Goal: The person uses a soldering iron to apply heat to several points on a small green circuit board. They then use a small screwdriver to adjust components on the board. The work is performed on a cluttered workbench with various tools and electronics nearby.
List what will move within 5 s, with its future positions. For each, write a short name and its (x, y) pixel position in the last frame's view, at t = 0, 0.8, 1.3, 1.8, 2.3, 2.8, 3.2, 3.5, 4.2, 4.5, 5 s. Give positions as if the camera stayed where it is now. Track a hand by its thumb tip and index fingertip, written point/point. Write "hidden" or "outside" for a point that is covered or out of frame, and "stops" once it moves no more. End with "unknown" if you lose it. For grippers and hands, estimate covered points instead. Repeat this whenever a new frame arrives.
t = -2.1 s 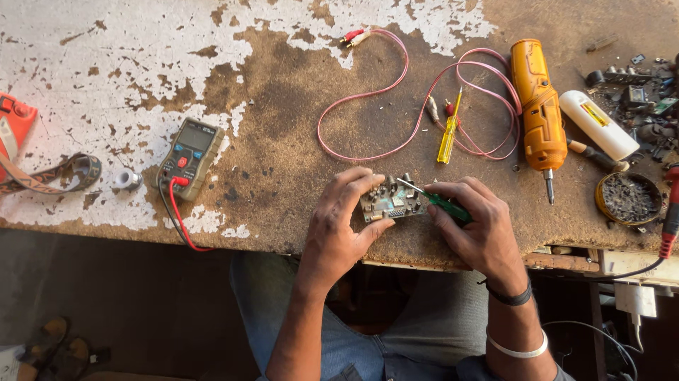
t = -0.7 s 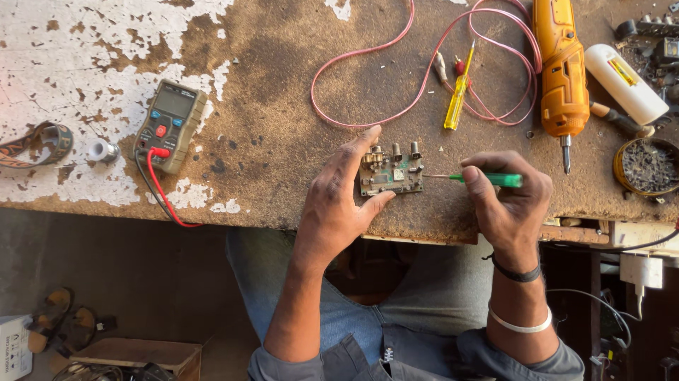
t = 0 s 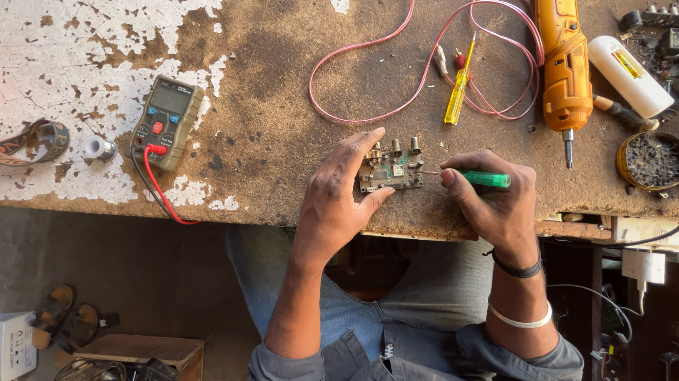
left hand: (396, 194)/(380, 129) (395, 196)/(382, 133) (394, 197)/(383, 136) (395, 197)/(385, 141) stops

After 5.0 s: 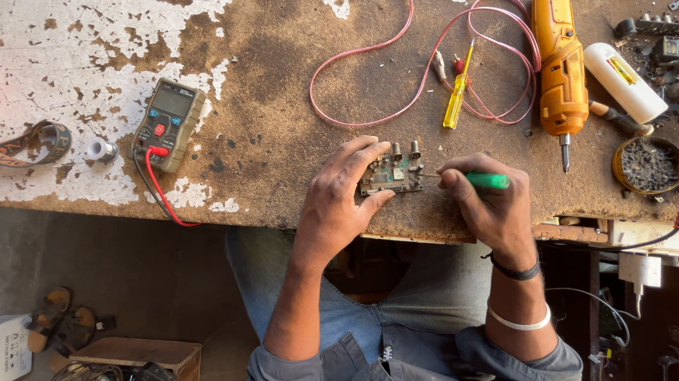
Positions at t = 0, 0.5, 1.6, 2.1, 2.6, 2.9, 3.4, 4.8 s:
left hand: (394, 198)/(387, 142) (396, 198)/(387, 143) (397, 197)/(386, 140) (395, 197)/(385, 140) (401, 200)/(385, 144) (400, 198)/(384, 144) (399, 197)/(384, 142) (382, 195)/(363, 142)

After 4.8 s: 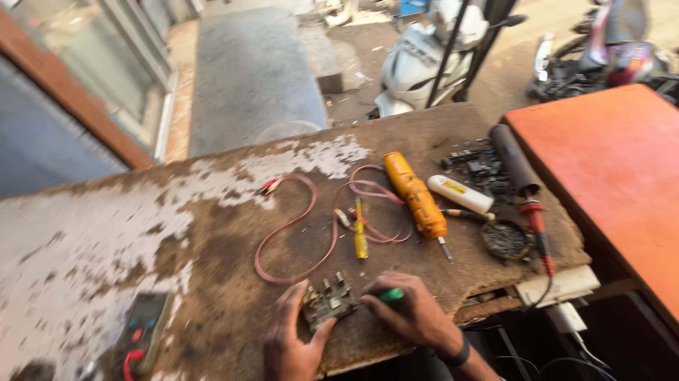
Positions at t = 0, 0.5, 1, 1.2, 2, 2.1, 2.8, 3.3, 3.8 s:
small green circuit board: (329, 303) (322, 305) (322, 304) (314, 297) (339, 272) (335, 277) (325, 298) stops
green-handled screwdriver: (385, 296) (388, 308) (386, 306) (390, 298) (398, 278) (393, 283) (379, 310) stops
left hand: (334, 324)/(305, 284) (323, 323)/(297, 297) (331, 325)/(306, 295) (320, 318)/(299, 294) (339, 289)/(312, 256) (335, 293)/(309, 262) (329, 313)/(300, 283) stops
right hand: (365, 301)/(367, 296) (371, 316)/(360, 299) (374, 323)/(363, 299) (376, 317)/(366, 291) (385, 281)/(380, 265) (379, 287)/(376, 274) (369, 317)/(359, 304) (371, 318)/(362, 307) (373, 324)/(362, 310)

